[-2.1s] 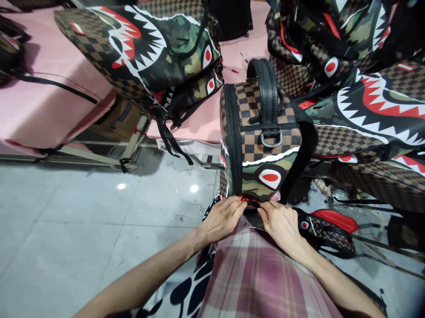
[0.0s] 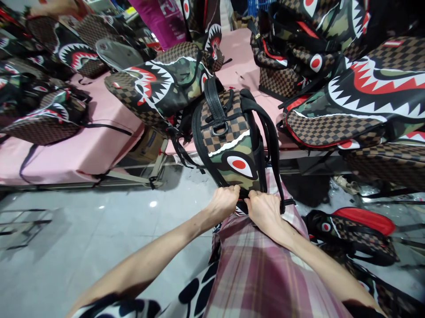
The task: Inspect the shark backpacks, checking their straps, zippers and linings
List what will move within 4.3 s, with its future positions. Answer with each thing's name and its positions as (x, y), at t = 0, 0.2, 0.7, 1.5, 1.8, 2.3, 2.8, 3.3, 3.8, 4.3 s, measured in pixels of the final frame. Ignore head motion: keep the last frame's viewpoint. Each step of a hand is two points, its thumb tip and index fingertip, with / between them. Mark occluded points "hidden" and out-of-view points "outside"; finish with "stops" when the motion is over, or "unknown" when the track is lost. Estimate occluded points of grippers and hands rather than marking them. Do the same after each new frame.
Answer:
checkered camo shark backpack: (232, 148) (233, 148) (232, 147) (241, 147) (243, 145) (245, 143) (247, 142) (247, 141) (247, 155) (227, 149)
small dark thread snips: hidden hidden hidden hidden hidden hidden hidden hidden (302, 124) (239, 119)
left hand: (233, 197)/(236, 195) (233, 197)/(236, 195) (235, 197)/(237, 196) (239, 206)/(243, 203) (239, 208)/(244, 209) (239, 206)/(243, 209) (240, 205)/(242, 208) (239, 204)/(243, 205) (239, 185)/(241, 184) (208, 98)/(214, 98)
right hand: (248, 198)/(251, 201) (251, 198)/(253, 200) (250, 196)/(252, 200) (255, 197)/(258, 201) (252, 199)/(256, 203) (249, 199)/(253, 202) (249, 199)/(253, 202) (251, 198)/(252, 200) (284, 126)/(276, 126) (241, 123)/(237, 122)

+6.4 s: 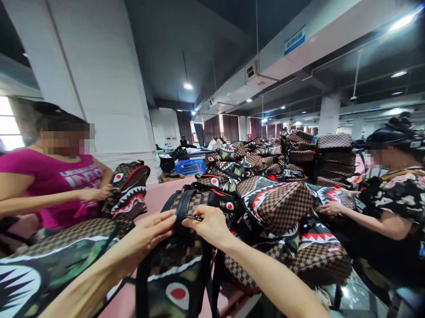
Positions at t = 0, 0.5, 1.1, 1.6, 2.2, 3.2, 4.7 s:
checkered camo shark backpack: (178, 261) (164, 282) (125, 278) (115, 297) (104, 305) (113, 306) (131, 288)
small dark thread snips: (195, 217) (212, 209) (178, 230) (181, 237) (164, 224) (135, 210) (181, 200)
left hand: (183, 217)/(184, 215) (170, 224)/(164, 243) (150, 259)/(149, 239) (154, 278)/(145, 258) (134, 261)/(137, 245) (44, 271)/(79, 260) (156, 264)/(153, 274)
right hand: (182, 223)/(189, 223) (206, 208)/(208, 207) (177, 229)/(174, 232) (185, 234)/(179, 234) (142, 224)/(142, 217) (123, 230)/(135, 230) (168, 209)/(171, 214)

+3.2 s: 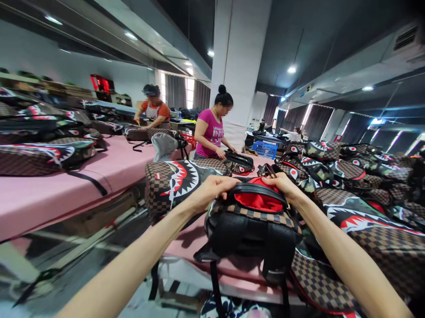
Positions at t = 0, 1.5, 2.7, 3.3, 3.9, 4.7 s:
checkered camo shark backpack: (252, 225) (264, 223) (263, 221) (284, 292) (235, 273) (233, 275)
small dark thread snips: (268, 171) (302, 182) (301, 236) (366, 254) (267, 267) (266, 270)
left hand: (237, 183)/(241, 185) (282, 220)/(271, 224) (240, 214)/(238, 231) (264, 241)/(265, 223) (215, 252)/(226, 260) unknown
right hand: (259, 181)/(264, 185) (293, 183)/(289, 189) (288, 232)/(301, 244) (330, 237)/(336, 246) (257, 266)/(260, 271) (259, 265)/(260, 264)

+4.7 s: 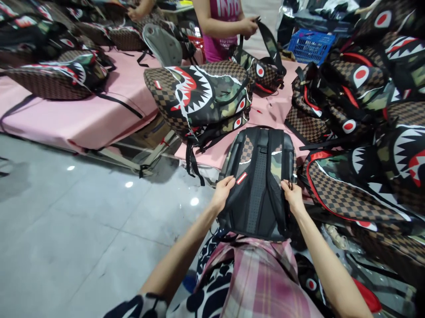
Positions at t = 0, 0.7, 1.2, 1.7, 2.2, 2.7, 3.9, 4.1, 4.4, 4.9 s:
checkered camo shark backpack: (258, 184) (259, 180) (260, 178) (260, 182) (261, 181) (265, 180) (268, 175) (270, 175) (270, 179) (259, 177)
small dark thread snips: (290, 185) (244, 185) (241, 188) (297, 206) (308, 206) (311, 163) hidden hidden hidden hidden
right hand: (284, 181)/(285, 180) (249, 187)/(244, 185) (241, 196)/(235, 193) (291, 206)/(291, 202) (293, 210)/(288, 201) (300, 161)/(297, 158) (311, 165)/(300, 173) (311, 165)/(301, 172) (309, 167)/(300, 174) (306, 172)/(298, 174)

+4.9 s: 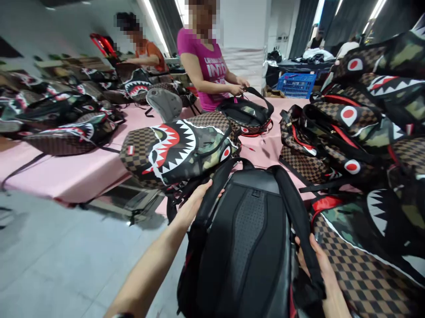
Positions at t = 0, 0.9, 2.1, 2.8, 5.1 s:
checkered camo shark backpack: (247, 247) (248, 253) (245, 269) (243, 264) (243, 263)
small dark thread snips: hidden hidden (343, 283) (327, 259) (318, 265)
right hand: (308, 239)/(297, 242) (307, 242)/(298, 241) (316, 274)/(314, 266) (311, 251)/(312, 261) (308, 274)/(308, 270)

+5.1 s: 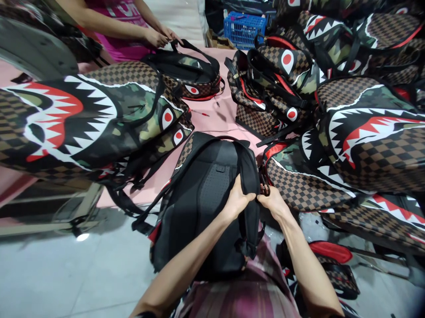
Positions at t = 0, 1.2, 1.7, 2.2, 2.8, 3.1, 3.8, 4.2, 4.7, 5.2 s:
small dark thread snips: (265, 188) (273, 179) (273, 179) (275, 185) (273, 188) (274, 187) (271, 189) (271, 187) (268, 186) (268, 184)
right hand: (258, 196)/(258, 194) (261, 185)/(262, 189) (260, 184)/(260, 186) (263, 187)/(265, 194) (260, 189)/(262, 194) (261, 187)/(264, 195) (259, 188)/(260, 195) (258, 189)/(261, 194) (256, 186)/(258, 191) (257, 184)/(260, 192)

